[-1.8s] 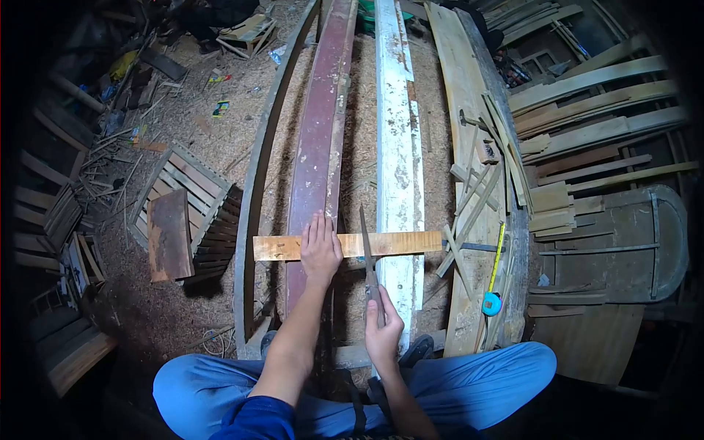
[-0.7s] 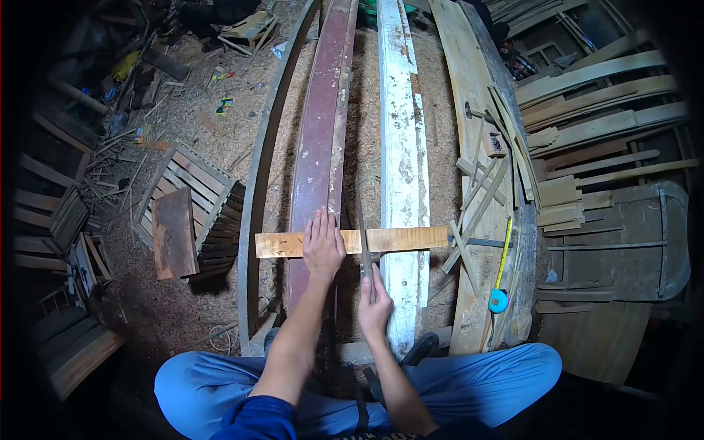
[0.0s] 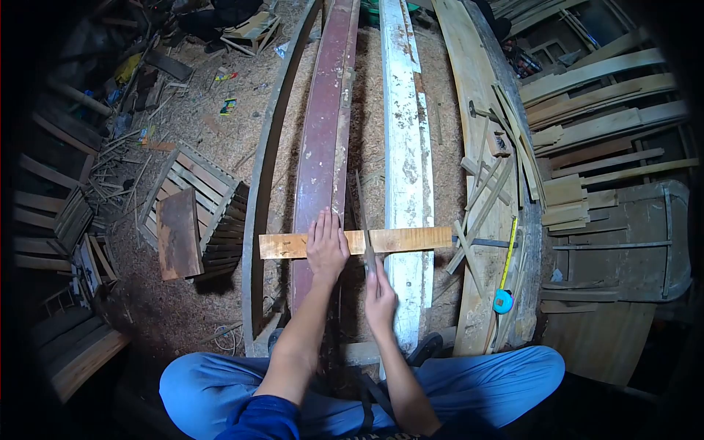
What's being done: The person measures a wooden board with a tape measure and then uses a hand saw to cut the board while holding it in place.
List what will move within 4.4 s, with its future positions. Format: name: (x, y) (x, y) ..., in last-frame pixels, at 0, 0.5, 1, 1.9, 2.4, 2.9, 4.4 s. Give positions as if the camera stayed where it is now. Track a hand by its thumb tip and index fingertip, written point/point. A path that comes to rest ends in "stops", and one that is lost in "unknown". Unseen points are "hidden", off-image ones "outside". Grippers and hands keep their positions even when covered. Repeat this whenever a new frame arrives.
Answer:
narrow-bladed hand saw: (366, 233) (370, 263) (369, 252) (369, 243) (373, 262) (378, 264) (378, 255)
right hand: (372, 278)/(378, 264) (378, 297)/(382, 284) (376, 289)/(381, 276) (374, 283)/(379, 271) (380, 295)/(385, 280) (386, 295)/(391, 280) (387, 287)/(391, 274)

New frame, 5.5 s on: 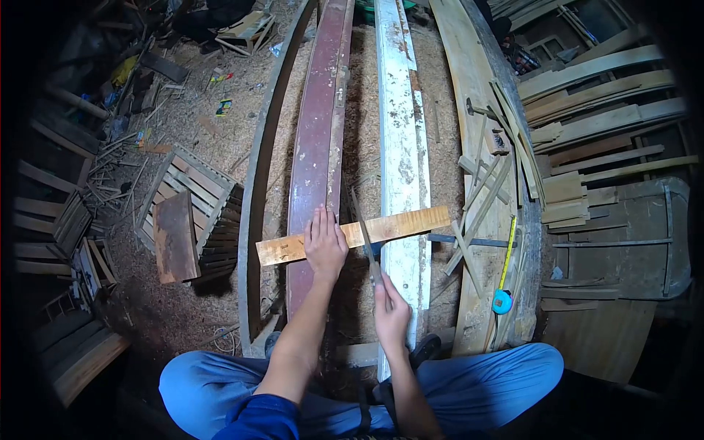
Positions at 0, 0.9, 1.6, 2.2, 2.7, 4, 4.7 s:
narrow-bladed hand saw: (370, 249) (370, 246) (376, 268) (368, 237) (369, 242) (379, 255) (365, 279)
left hand: (336, 223)/(328, 208) (337, 225)/(330, 209) (337, 224)/(330, 209) (337, 224)/(330, 208) (337, 224)/(330, 208) (336, 216)/(327, 202) (327, 233)/(314, 212)
right hand: (381, 285)/(385, 273) (379, 284)/(383, 271) (386, 299)/(389, 286) (377, 273)/(382, 261) (376, 280)/(382, 267) (391, 290)/(397, 276) (371, 316)/(383, 288)

